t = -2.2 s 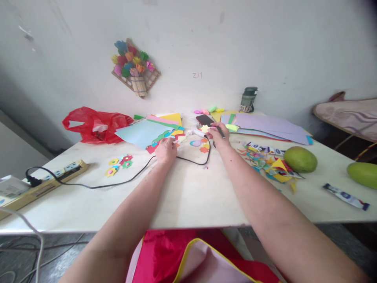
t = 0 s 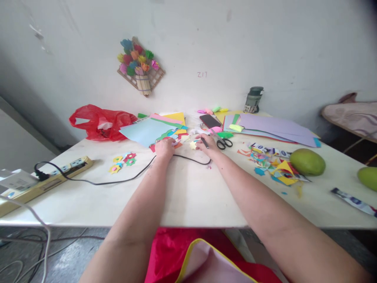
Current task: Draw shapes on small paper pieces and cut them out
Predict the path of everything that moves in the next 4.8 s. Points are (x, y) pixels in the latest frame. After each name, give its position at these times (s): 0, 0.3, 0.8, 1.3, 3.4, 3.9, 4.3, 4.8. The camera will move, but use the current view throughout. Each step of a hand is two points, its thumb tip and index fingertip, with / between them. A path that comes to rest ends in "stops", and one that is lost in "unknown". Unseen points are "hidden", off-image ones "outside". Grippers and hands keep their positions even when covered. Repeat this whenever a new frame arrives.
black pen: (204, 142) (205, 142) (205, 142) (205, 142) (194, 150) (185, 151) stops
left hand: (172, 146)/(174, 143) (172, 146)/(176, 143) (177, 145)/(179, 145) (184, 147)/(182, 144) (180, 138)/(179, 139) (184, 139)/(182, 140) stops
right hand: (197, 145)/(196, 140) (196, 145)/(196, 140) (197, 145)/(196, 140) (197, 144)/(196, 139) (199, 148)/(192, 135) (214, 137)/(219, 136) (213, 136)/(217, 138) unknown

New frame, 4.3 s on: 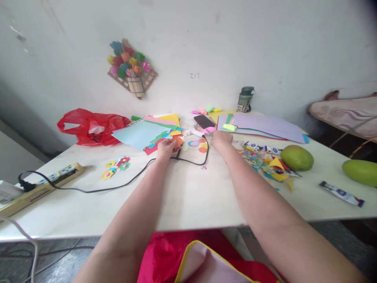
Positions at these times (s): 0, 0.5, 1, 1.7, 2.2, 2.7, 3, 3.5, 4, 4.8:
black-handled scissors: hidden hidden (190, 135) (191, 135) (189, 138) (188, 141) stops
small orange paper piece: (178, 142) (177, 141) (181, 140) (181, 141) (178, 140) (175, 139) (175, 139) (171, 137) stops

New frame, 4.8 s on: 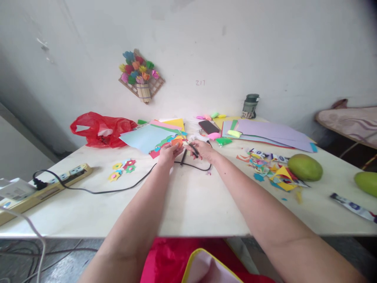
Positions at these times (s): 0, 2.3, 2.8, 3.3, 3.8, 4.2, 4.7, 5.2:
black-handled scissors: (191, 147) (197, 153) (197, 153) (197, 152) (197, 141) (194, 141) (196, 144) (195, 150)
small orange paper piece: (177, 143) (180, 155) (180, 156) (179, 153) (182, 146) (185, 145) (181, 141) (180, 141)
left hand: (180, 144)/(178, 144) (181, 154)/(179, 148) (181, 153)/(179, 150) (179, 148)/(177, 145) (183, 141)/(177, 140) stops

